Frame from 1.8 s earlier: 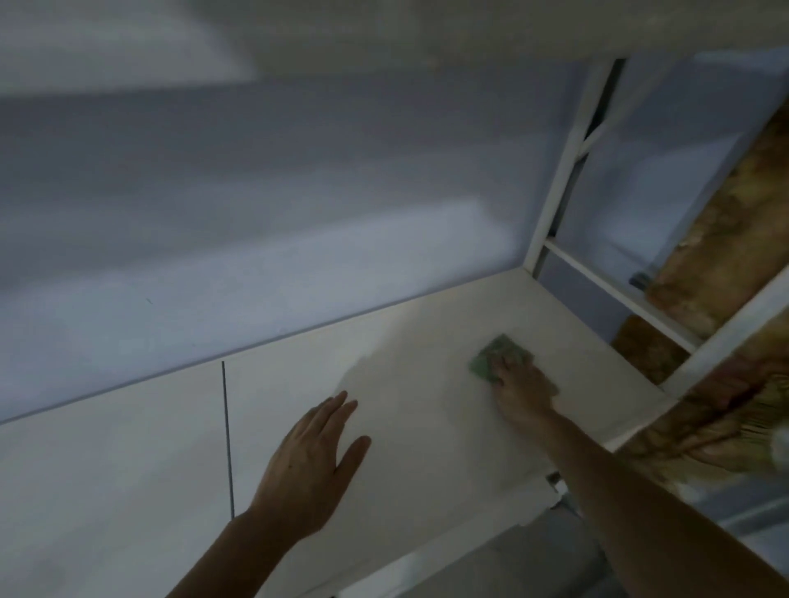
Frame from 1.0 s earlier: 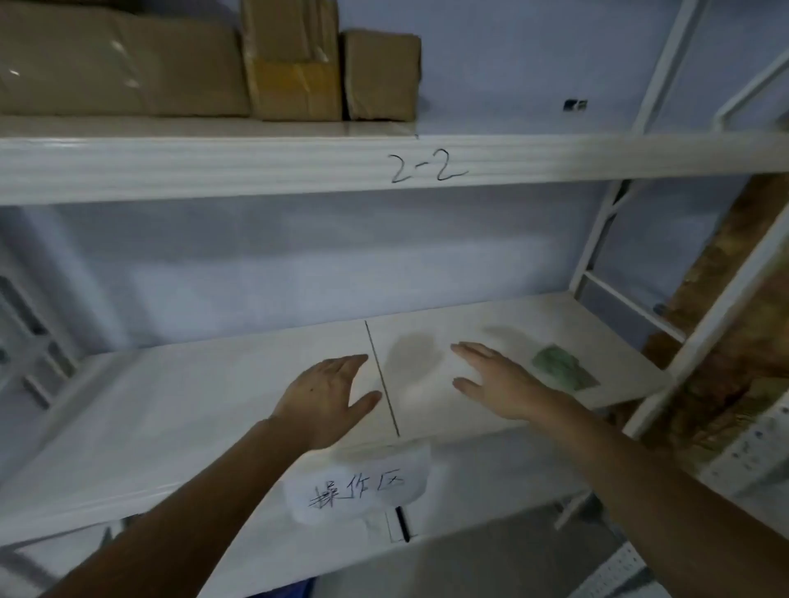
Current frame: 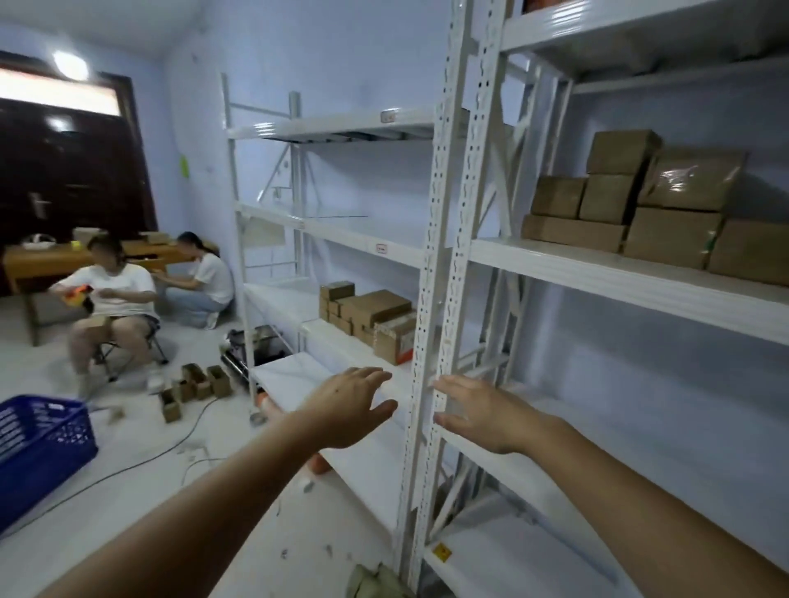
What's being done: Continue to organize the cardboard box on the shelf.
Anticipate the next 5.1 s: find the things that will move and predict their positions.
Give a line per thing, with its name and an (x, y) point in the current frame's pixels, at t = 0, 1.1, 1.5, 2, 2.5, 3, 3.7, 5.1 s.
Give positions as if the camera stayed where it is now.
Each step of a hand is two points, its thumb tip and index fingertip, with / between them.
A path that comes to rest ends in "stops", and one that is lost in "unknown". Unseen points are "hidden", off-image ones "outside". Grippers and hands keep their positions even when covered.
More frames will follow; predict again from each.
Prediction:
flat plain cardboard box: (375, 307) (375, 307) (375, 307) (375, 307) (375, 307) (371, 310) (360, 291) (353, 387)
left hand: (403, 399)/(395, 369) (266, 318)/(266, 306) (264, 292)/(263, 284) (278, 276)/(282, 272) (326, 282)/(334, 277) (368, 289)/(371, 290) (364, 270)/(364, 268) (365, 369)/(385, 365)
right hand: (439, 413)/(438, 375) (283, 323)/(288, 307) (282, 300)/(286, 288) (294, 289)/(300, 282) (345, 289)/(356, 285) (385, 301)/(391, 309) (372, 280)/(387, 286) (348, 391)/(364, 393)

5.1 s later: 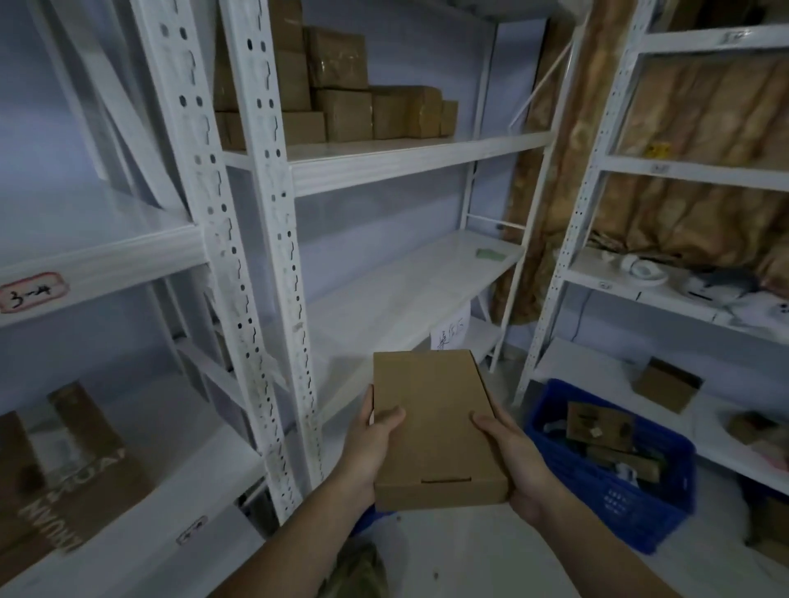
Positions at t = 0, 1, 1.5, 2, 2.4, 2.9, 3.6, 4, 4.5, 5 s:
flat plain cardboard box: (434, 425) (411, 341) (343, 358) (317, 368) (300, 364) (304, 351) (295, 347) stops
left hand: (404, 406)/(396, 379) (401, 317)/(384, 329) (336, 344)/(320, 345) (313, 356)/(286, 362) (296, 353)/(276, 357) (307, 331)/(286, 337) (399, 326)/(364, 323) (392, 403)/(344, 407) outside outside
right hand: (474, 410)/(473, 390) (440, 312)/(440, 313) (370, 329)/(363, 323) (348, 343)/(338, 333) (329, 343)/(322, 334) (339, 318)/(336, 311) (404, 318)/(373, 309) (399, 381)/(353, 373) (328, 575)/(254, 570) (179, 546)/(121, 531)

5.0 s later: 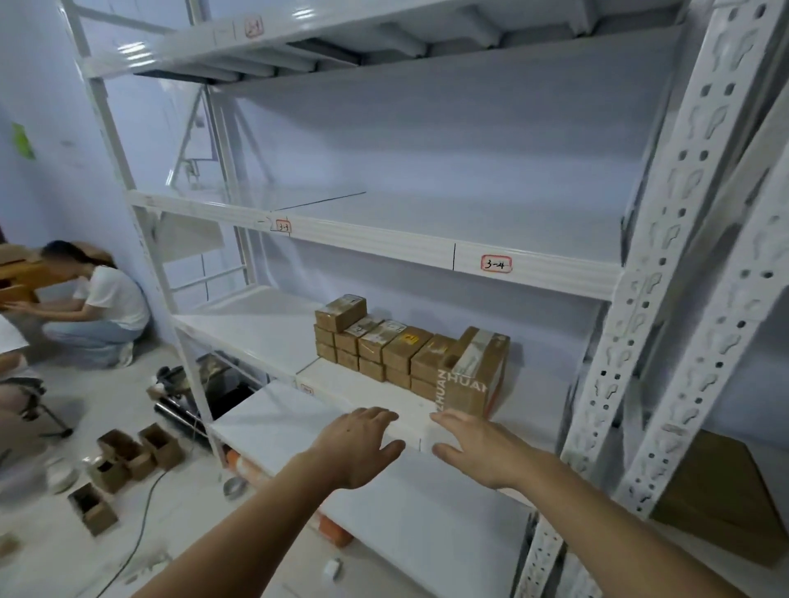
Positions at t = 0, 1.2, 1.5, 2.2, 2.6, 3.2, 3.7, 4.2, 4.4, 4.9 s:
ZHUAN printed cardboard box: (472, 372) (470, 370) (472, 379) (491, 366) (487, 372) (487, 459) outside outside outside outside
left hand: (405, 438)/(395, 410) (455, 343)/(449, 343) (461, 344)/(453, 344) (486, 328)/(481, 329) (474, 339)/(484, 337) (472, 414)/(489, 404) outside outside outside outside
right hand: (435, 442)/(433, 407) (484, 360)/(494, 363) (478, 354)/(498, 364) (505, 338)/(511, 348) (490, 355)/(491, 361) (481, 435)/(497, 443) outside outside outside outside

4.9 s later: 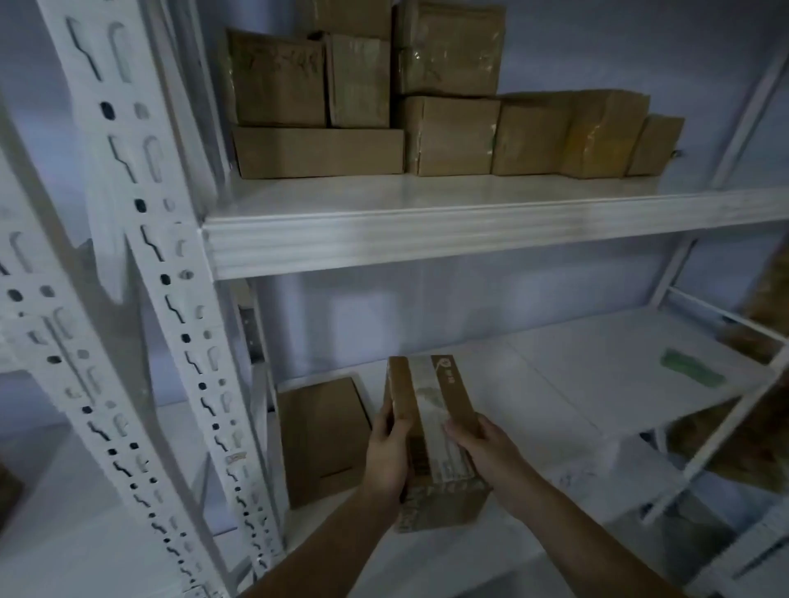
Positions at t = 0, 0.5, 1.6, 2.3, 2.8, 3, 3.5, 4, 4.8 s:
ZHUAN printed cardboard box: (434, 438) (429, 408) (318, 406) (325, 408) (316, 404) stops
left hand: (411, 412)/(406, 395) (411, 384)/(421, 379) (311, 381)/(305, 391) (326, 373)/(304, 369) (390, 495)/(347, 470) outside/(291, 582) unknown
right hand: (442, 418)/(443, 420) (454, 382)/(451, 379) (354, 381)/(343, 401) (365, 365)/(365, 361) (406, 485)/(368, 434) (374, 580)/(322, 527) outside unknown

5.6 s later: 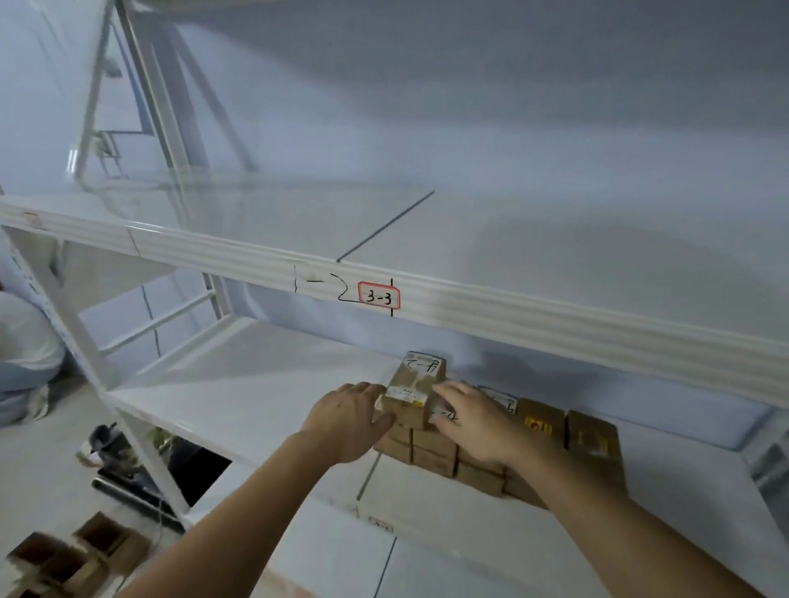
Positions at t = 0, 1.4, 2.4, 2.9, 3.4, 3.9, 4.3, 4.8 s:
small box with handwritten white label: (414, 386) (483, 409) (512, 432) outside hidden hidden hidden hidden
small box with white label and yellow sticker: (394, 430) (402, 401) (405, 384) (529, 525) outside hidden outside outside
left hand: (391, 409)/(385, 385) (408, 404)/(417, 385) (422, 380)/(431, 357) (558, 532)/(588, 493) outside unknown
right hand: (433, 411)/(432, 380) (442, 399)/(476, 366) (471, 425)/(508, 390) outside unknown

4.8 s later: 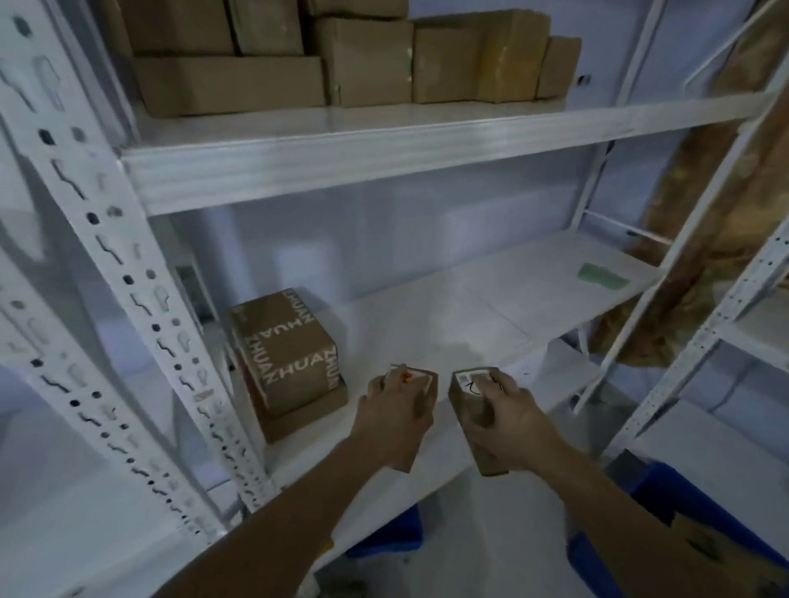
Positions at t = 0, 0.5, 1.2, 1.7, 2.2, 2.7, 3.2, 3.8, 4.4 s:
small box with handwritten white label: (478, 414) (436, 342) (392, 335) (378, 335) (381, 337) (381, 337) (381, 337) hidden hidden
small box with white label and yellow sticker: (411, 412) (394, 351) (354, 352) (344, 358) (349, 339) (365, 351) (365, 351) hidden hidden
left hand: (428, 406)/(424, 382) (406, 338)/(397, 326) (370, 330)/(355, 338) (359, 351)/(341, 334) (381, 325)/(366, 321) (413, 363)/(385, 356) (356, 522)/(298, 502) unknown
right hand: (460, 424)/(473, 380) (425, 357)/(426, 332) (381, 344)/(379, 324) (372, 348)/(368, 330) (396, 320)/(394, 308) (438, 354)/(412, 338) (377, 477)/(324, 450) outside unknown

